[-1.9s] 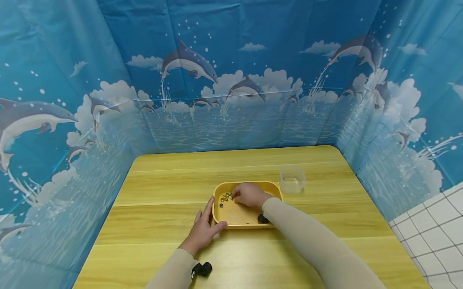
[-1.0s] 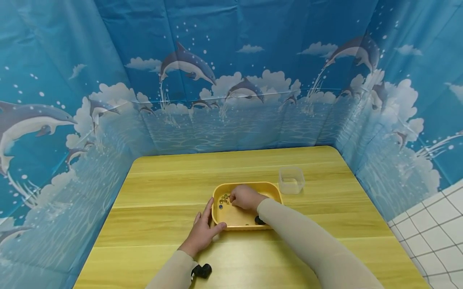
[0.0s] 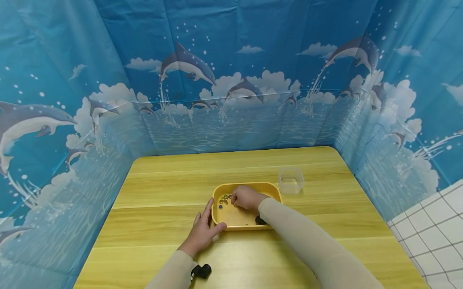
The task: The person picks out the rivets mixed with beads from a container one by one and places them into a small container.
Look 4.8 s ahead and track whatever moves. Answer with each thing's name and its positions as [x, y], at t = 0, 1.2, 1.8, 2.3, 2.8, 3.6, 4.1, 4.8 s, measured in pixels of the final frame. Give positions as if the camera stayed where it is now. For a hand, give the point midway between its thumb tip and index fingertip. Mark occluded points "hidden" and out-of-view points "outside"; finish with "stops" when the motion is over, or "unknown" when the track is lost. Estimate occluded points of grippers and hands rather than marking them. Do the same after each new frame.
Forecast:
small metal rivet: hidden [233, 204] [234, 205] [233, 205] [233, 203] [237, 196] [246, 187] [264, 175]
right hand: [241, 206] [240, 207] [241, 206] [241, 205] [241, 204] [245, 196] [253, 188] [272, 176]

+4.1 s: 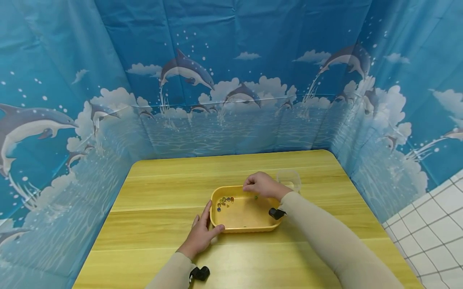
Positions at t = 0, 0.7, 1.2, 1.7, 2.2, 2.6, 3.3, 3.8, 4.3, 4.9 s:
small metal rivet: [244, 189] [261, 177] [275, 173] [285, 172] [289, 174] [288, 174] hidden hidden hidden hidden
right hand: [251, 190] [269, 178] [282, 172] [292, 172] [295, 173] [295, 173] [295, 172] [282, 170] [267, 174] [254, 178]

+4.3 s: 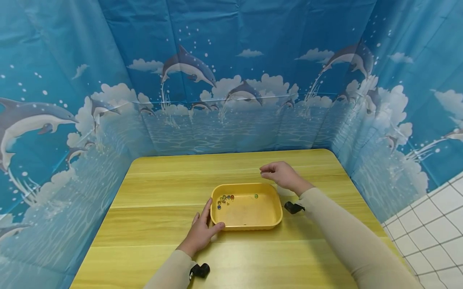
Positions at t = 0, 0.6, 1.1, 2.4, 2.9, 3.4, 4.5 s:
right hand: [268, 172] [255, 176] [247, 182] [235, 196] [232, 200] [231, 204] [229, 206]

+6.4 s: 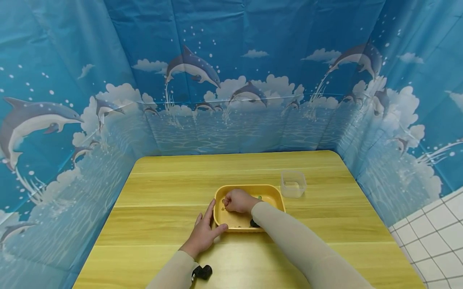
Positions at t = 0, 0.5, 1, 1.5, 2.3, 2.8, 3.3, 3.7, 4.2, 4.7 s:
small metal rivet: hidden [226, 207] [225, 207] [226, 206] [228, 202] [229, 199] [234, 193] [238, 189] [245, 184] [254, 179]
right hand: [234, 209] [235, 209] [235, 209] [235, 206] [235, 203] [236, 199] [240, 194] [245, 189] [251, 184] [260, 179]

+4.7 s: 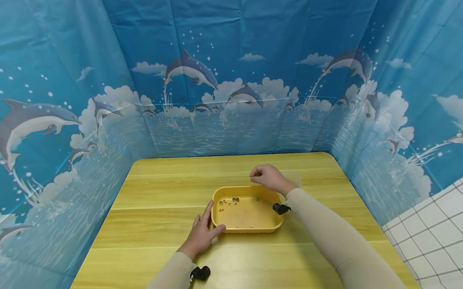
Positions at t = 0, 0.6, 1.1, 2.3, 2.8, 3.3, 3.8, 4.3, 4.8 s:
small metal rivet: [251, 179] [259, 176] [267, 175] [283, 175] [286, 175] [287, 175] [288, 175] hidden hidden
right hand: [257, 179] [266, 176] [274, 175] [290, 174] [293, 174] [294, 174] [295, 175] [295, 174] [279, 174]

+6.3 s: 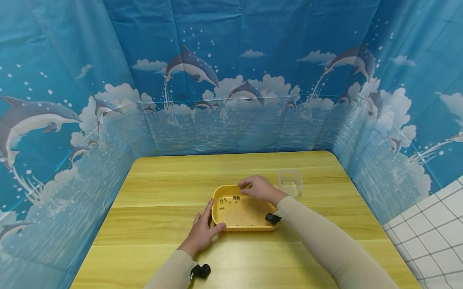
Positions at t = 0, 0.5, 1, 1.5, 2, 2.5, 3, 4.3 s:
right hand: [247, 189] [244, 194] [243, 198] [243, 202] [242, 203] [242, 204] [242, 205] [244, 207]

